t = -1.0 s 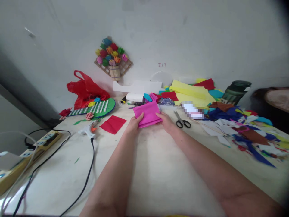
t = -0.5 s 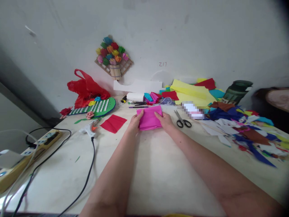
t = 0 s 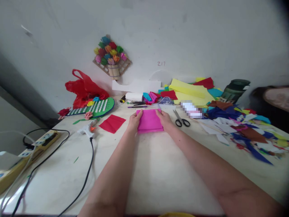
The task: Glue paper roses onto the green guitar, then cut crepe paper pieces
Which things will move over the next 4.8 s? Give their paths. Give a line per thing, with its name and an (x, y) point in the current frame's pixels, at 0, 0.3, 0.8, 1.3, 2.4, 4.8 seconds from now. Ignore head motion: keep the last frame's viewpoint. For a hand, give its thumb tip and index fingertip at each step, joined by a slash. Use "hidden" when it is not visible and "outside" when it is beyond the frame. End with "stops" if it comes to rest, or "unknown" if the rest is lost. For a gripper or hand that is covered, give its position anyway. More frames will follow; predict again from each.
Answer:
stack of pink crepe paper squares: (149, 120) (151, 119) (147, 113) (146, 109) (147, 114) (154, 115)
left hand: (143, 110)/(143, 114) (145, 110)/(144, 116) (138, 107)/(139, 113) (135, 108)/(139, 111) (141, 110)/(143, 114) (152, 114)/(155, 112)
right hand: (157, 110)/(154, 112) (158, 110)/(156, 112) (154, 112)/(154, 112) (149, 111)/(148, 113) (150, 116)/(151, 118) (157, 108)/(156, 113)

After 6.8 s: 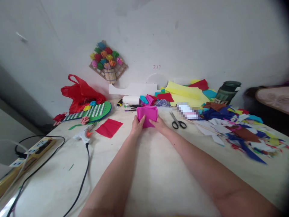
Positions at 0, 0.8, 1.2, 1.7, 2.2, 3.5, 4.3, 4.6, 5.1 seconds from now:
stack of pink crepe paper squares: (147, 116) (149, 117) (149, 116) (148, 116) (149, 116) (148, 119) (146, 116) (147, 114) (153, 106)
left hand: (145, 116)/(142, 116) (146, 117)/(144, 119) (144, 117)/(143, 118) (142, 116)/(136, 111) (144, 117)/(139, 116) (144, 117)/(143, 118) (141, 114)/(139, 120) (146, 115)/(143, 119) (145, 116)/(144, 119)
right hand: (149, 120)/(149, 114) (151, 121)/(152, 112) (155, 121)/(154, 115) (155, 121)/(154, 116) (155, 121)/(154, 116) (151, 120)/(151, 117) (148, 119)/(148, 117) (150, 117)/(151, 115) (156, 113)/(156, 113)

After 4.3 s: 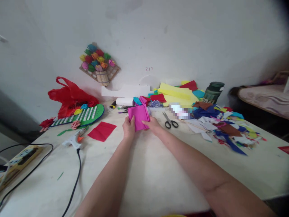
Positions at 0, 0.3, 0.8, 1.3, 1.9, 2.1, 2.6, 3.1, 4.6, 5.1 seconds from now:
stack of pink crepe paper squares: (139, 118) (140, 115) (146, 107) (159, 97) (155, 101) stops
yellow crepe paper strip: (176, 92) (176, 92) (176, 92) (176, 92) (176, 92) (176, 92) (176, 92) (176, 92) (176, 92) (173, 86)
left hand: (134, 116)/(132, 121) (139, 117)/(137, 121) (138, 117)/(137, 121) (147, 126)/(145, 125) (147, 125)/(144, 126) (147, 126)/(144, 126) (148, 126)/(147, 126) (147, 126)/(147, 127) (157, 119)/(154, 116) (156, 118)/(153, 115)
right hand: (141, 121)/(141, 118) (144, 118)/(144, 116) (149, 115)/(149, 114) (160, 103)/(160, 103) (157, 102)/(158, 104) (158, 100)/(163, 102) (148, 123)/(144, 121) (156, 114)/(156, 111) (174, 99)/(174, 99) (174, 91)/(177, 87)

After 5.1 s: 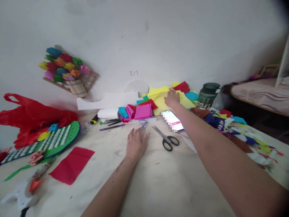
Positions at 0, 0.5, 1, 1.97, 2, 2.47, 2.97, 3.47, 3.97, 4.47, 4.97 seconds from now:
yellow crepe paper strip: (163, 92) (132, 108) (118, 180) (122, 208) (122, 209) (124, 211) (127, 211) (128, 188) (130, 170) (131, 159) (129, 159)
left hand: (145, 135)/(142, 130) (139, 131)/(143, 131) (116, 155)/(119, 152) (128, 185)/(134, 175) (128, 185)/(134, 175) (129, 180)/(135, 174) (133, 197)/(137, 184) (136, 171)/(132, 164) (118, 172)/(113, 168) (105, 155)/(107, 154) (99, 153)/(100, 159)
right hand: (164, 97)/(168, 92) (145, 108)/(141, 105) (125, 172)/(123, 164) (152, 150)/(149, 138) (153, 150)/(150, 139) (150, 153)/(153, 148) (150, 150)/(149, 139) (146, 149)/(147, 148) (155, 139)/(157, 141) (161, 135)/(160, 132) (159, 136)/(159, 133)

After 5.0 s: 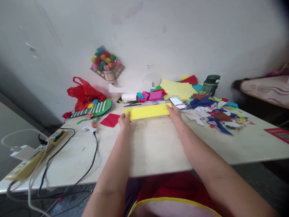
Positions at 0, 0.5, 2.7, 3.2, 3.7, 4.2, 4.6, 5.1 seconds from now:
stack of pink crepe paper squares: (155, 95) (155, 95) (155, 94) (140, 104) (140, 104) (139, 104) (138, 104) (136, 106)
left hand: (129, 112)/(129, 116) (134, 114)/(135, 112) (133, 110)/(130, 111) (132, 105)/(138, 105) (134, 106)/(137, 107) (133, 106)/(130, 103) (136, 108)/(127, 102) (133, 106)/(135, 110)
right hand: (166, 105)/(166, 106) (164, 106)/(164, 108) (159, 92)/(158, 94) (148, 102)/(146, 100) (146, 107)/(147, 108) (145, 107)/(147, 107) (145, 107)/(146, 108) (142, 108)/(145, 109)

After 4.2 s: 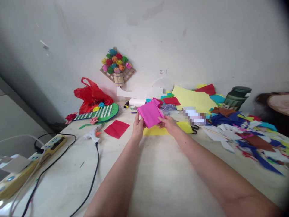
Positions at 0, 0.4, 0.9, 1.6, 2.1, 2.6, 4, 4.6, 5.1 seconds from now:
stack of pink crepe paper squares: (151, 113) (150, 114) (147, 116) (149, 118) (147, 119) (150, 119) (149, 119) (145, 120) (148, 120)
pink crepe paper square: hidden hidden hidden hidden hidden hidden hidden (166, 108) (168, 102)
left hand: (144, 116)/(140, 111) (147, 119)/(136, 110) (144, 117)/(145, 121) (148, 120)/(149, 119) (146, 119)/(145, 117) (147, 120)/(145, 116) (141, 116)/(139, 120) (139, 116)/(138, 118) (142, 116)/(142, 117)
right hand: (157, 118)/(159, 118) (157, 118)/(159, 119) (154, 119)/(157, 121) (154, 118)/(153, 116) (169, 108)/(168, 107) unknown

